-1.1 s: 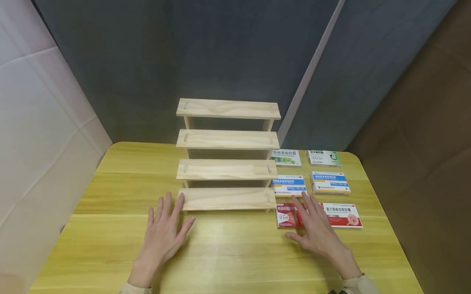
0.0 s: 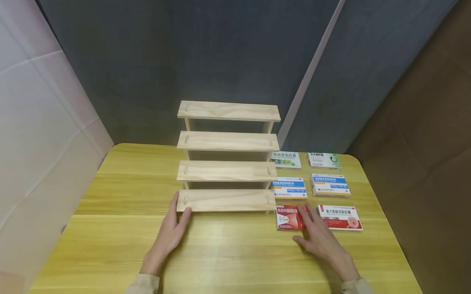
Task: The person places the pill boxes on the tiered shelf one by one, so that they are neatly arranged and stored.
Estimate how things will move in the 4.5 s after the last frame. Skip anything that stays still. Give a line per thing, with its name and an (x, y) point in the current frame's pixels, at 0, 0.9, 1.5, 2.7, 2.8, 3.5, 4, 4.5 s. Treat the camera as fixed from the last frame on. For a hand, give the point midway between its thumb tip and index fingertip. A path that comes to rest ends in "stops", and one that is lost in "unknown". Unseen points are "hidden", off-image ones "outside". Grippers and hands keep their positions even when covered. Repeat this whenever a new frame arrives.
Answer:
red and orange pill box: (294, 217) (293, 219) (293, 219) (297, 225) (297, 224) (301, 220) (303, 211) (306, 199)
right hand: (284, 219) (294, 221) (295, 223) (299, 228) (299, 229) (304, 226) (305, 218) (310, 208)

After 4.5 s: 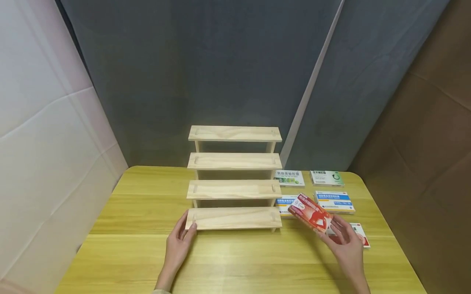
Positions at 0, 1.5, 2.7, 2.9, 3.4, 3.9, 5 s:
red and orange pill box: (311, 213) (311, 191) (298, 176) (293, 174) (283, 168) (275, 164) (256, 157)
right hand: (315, 222) (315, 205) (302, 189) (298, 187) (289, 180) (281, 176) (262, 168)

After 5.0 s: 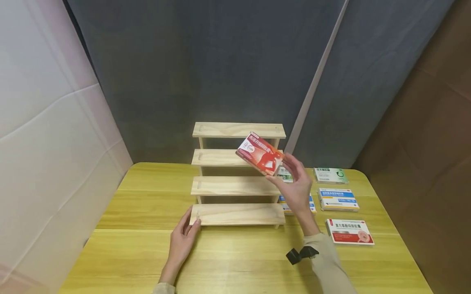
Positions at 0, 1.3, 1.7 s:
red and orange pill box: (260, 154) (240, 140) (240, 133)
right hand: (266, 165) (246, 146) (246, 139)

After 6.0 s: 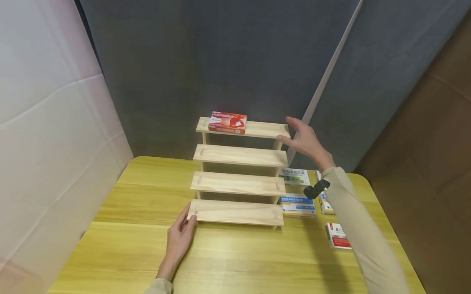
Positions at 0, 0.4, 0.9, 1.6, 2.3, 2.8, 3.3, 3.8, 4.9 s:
right hand: (272, 128) (277, 135) (288, 141) (306, 153) (319, 164) (323, 176) (327, 187) (332, 200) (340, 221)

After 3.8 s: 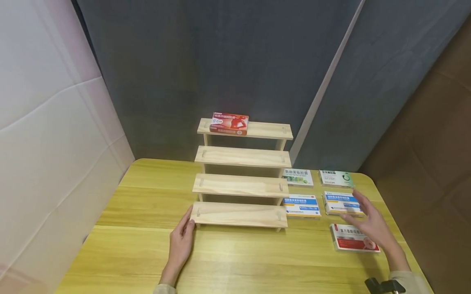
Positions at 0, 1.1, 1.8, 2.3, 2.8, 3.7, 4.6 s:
white pill box with red stripe: (355, 238) (355, 238) (356, 240) (356, 243) (355, 241) (353, 234) (345, 221)
right hand: (337, 201) (345, 223) (349, 236) (355, 244) (356, 243) (356, 238) (349, 227)

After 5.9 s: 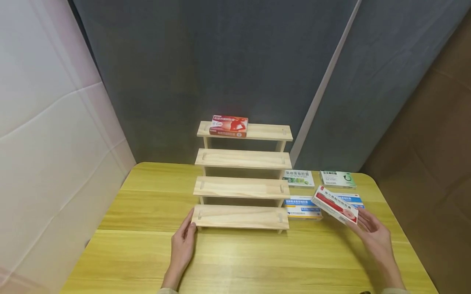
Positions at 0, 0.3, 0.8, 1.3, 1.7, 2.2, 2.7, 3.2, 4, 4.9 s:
white pill box with red stripe: (336, 206) (334, 199) (331, 189) (328, 180) (324, 172) (320, 163) (316, 155) (313, 144) (300, 130) (286, 126)
right hand: (341, 213) (339, 208) (336, 200) (331, 193) (327, 185) (323, 177) (320, 167) (316, 156) (305, 140) (291, 130)

